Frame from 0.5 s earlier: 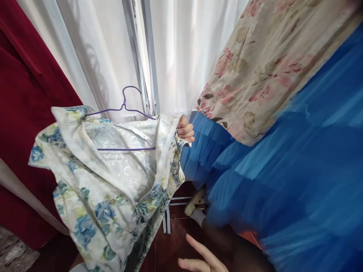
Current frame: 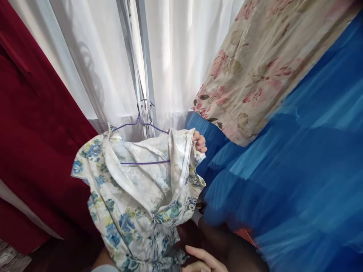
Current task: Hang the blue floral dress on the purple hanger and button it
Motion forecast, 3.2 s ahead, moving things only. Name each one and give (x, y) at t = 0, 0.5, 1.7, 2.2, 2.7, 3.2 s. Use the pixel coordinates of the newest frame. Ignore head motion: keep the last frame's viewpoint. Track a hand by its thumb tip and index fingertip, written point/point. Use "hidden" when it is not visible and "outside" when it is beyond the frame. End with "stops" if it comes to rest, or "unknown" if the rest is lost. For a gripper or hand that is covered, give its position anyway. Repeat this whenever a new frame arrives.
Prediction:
blue floral dress: hidden (137, 199) (137, 189) (134, 190) (139, 175) (159, 182)

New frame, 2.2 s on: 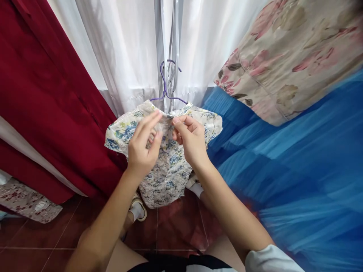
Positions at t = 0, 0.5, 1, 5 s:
blue floral dress: (163, 159) (164, 146) (177, 157) (173, 164)
purple wire hanger: (166, 98) (166, 98) (166, 98) (189, 104)
left hand: (161, 134)/(165, 118) (134, 95)/(138, 109) (140, 143)/(143, 151) unknown
right hand: (174, 116)/(175, 127) (165, 136)/(168, 142) (185, 163)/(189, 168) (224, 143)/(246, 104)

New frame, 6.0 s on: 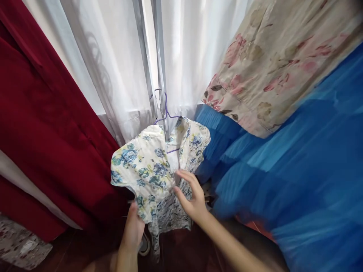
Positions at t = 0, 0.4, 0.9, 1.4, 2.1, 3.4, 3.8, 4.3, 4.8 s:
blue floral dress: (158, 172) (153, 171) (154, 175) (166, 167) (161, 176) (167, 158) (182, 177) (202, 220) (193, 239)
left hand: (143, 196)/(146, 189) (148, 208)/(145, 201) (149, 214)/(145, 205) (165, 219)/(163, 211) (171, 227)/(175, 233) (109, 135)/(112, 135) (152, 170)/(154, 172) (207, 191)/(210, 197) (175, 237)/(178, 236)
right hand: (175, 191)/(176, 175) (172, 193)/(172, 191) (167, 198)/(167, 199) (182, 212)/(184, 220) (173, 155)/(172, 161) (177, 169)/(181, 174) (202, 179)/(206, 186) (196, 230)/(183, 211) (188, 207)/(182, 204)

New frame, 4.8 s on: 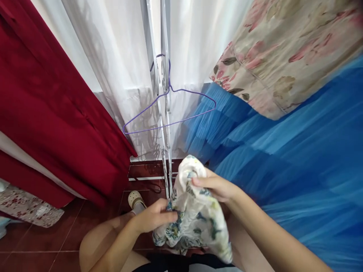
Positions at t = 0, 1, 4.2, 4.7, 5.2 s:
blue floral dress: (193, 212) (162, 158) hidden (151, 172) (146, 164)
purple wire hanger: (170, 106) (173, 110) hidden (156, 98) (156, 98)
left hand: (175, 209)/(178, 209) (125, 126)/(128, 130) unknown
right hand: (190, 183)/(183, 181) (182, 134)/(192, 140) unknown

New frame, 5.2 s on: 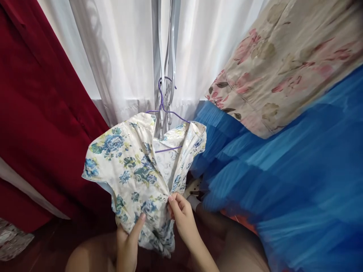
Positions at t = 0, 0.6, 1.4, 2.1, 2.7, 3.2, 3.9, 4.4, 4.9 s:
blue floral dress: (145, 178) (163, 161) (160, 166) (170, 164) (156, 152) (175, 164) (186, 222) (223, 228) (198, 184)
right hand: (170, 196)/(171, 208) (181, 216)/(183, 231) (165, 139)/(165, 150) (175, 133)/(175, 143) (175, 152)/(179, 158) (179, 180)/(184, 186) (202, 191)/(172, 223) (219, 198)/(213, 207) (209, 120)/(214, 132)

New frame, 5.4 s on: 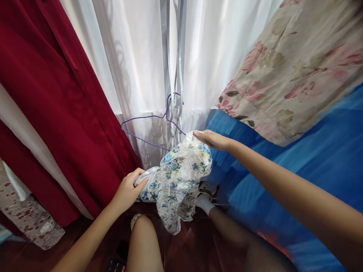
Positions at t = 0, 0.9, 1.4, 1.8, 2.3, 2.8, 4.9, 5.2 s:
blue floral dress: (177, 178) (174, 176) (176, 173) (180, 174) (188, 174) (199, 175) (177, 184) (171, 178)
left hand: (147, 179)/(148, 179) (133, 133)/(135, 133) (145, 130)/(141, 121) (145, 133)/(139, 130) (142, 137)/(142, 135) (150, 136)/(149, 142) unknown
right hand: (194, 133)/(198, 144) (197, 139)/(189, 142) unknown

